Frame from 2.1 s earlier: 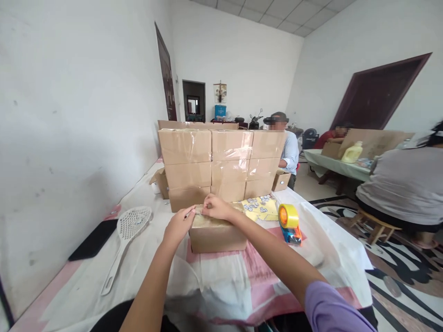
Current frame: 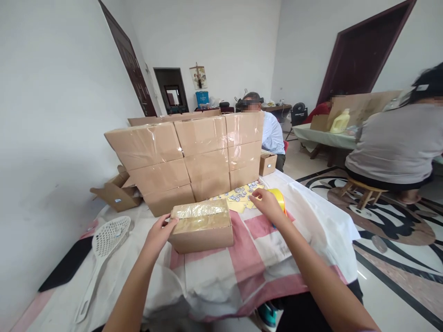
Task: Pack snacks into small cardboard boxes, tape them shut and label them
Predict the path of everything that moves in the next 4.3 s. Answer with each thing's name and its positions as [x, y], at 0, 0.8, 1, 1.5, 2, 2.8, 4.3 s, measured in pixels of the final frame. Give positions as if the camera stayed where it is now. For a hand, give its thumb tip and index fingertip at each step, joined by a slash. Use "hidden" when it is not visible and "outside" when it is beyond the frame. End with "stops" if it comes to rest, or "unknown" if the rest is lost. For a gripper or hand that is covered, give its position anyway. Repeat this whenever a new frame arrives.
small blue and white label: hidden hidden [243, 189] [234, 219] [232, 224] [237, 216] [239, 220]
right hand: [251, 197]/[251, 198] [243, 197]/[247, 195] [239, 191]/[243, 196] [233, 216]/[235, 221] [229, 222]/[235, 226] [237, 215]/[239, 220] [241, 217]/[241, 223]

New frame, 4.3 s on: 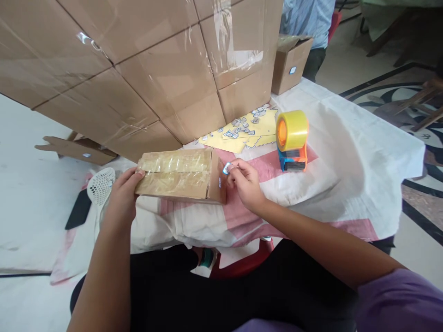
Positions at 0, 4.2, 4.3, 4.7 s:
small blue and white label: [226, 169] [226, 169] [228, 164] [235, 136]
right hand: [229, 164]/[230, 173] [227, 170]/[226, 166] [231, 163]/[231, 160] [236, 132]/[240, 132]

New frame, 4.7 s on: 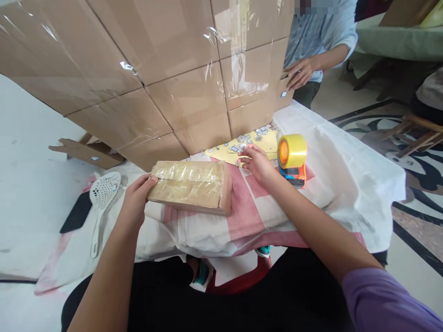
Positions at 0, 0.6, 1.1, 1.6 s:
small blue and white label: hidden hidden [239, 159] [231, 185]
right hand: [243, 149]/[246, 149] [243, 160]/[239, 162] [240, 159]/[246, 160] [233, 189]/[230, 192]

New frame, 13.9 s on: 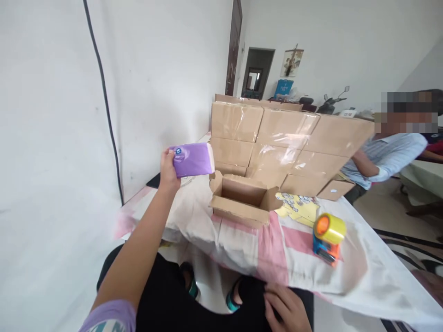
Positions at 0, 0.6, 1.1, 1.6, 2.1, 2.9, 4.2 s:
small cardboard box: [242, 202] [242, 202] [234, 204] [235, 206] [239, 204] [248, 196] [272, 207]
purple snack pack: [192, 160] [224, 181] [238, 190] [238, 199] [246, 198] [246, 198] hidden
left hand: [171, 151]/[172, 149] [205, 171]/[212, 170] [218, 200]/[221, 193] [219, 205]/[223, 196] [216, 214]/[214, 182] [222, 188]/[222, 179] [263, 215]/[260, 206]

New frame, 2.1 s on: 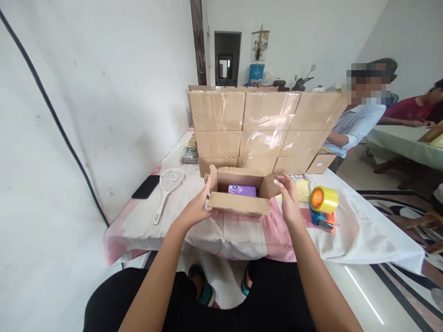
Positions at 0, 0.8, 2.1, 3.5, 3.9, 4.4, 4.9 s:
small cardboard box: [239, 196] [247, 186] [272, 192] [287, 191] stops
tape dispenser with yellow tape roll: [323, 207] [323, 207] [323, 207] [313, 208] [313, 203] [301, 209] [304, 211]
left hand: [216, 212]/[208, 179] [217, 184]/[215, 174] [264, 202]/[258, 193] [250, 182]/[250, 170] [278, 198]/[273, 193] [294, 230]/[298, 219] [303, 226]/[306, 225]
right hand: [282, 185]/[284, 175] [265, 182]/[259, 174] [277, 190]/[273, 178] [314, 198]/[313, 201] [332, 197]/[315, 192] [327, 207]/[311, 195] [324, 207]/[308, 201]

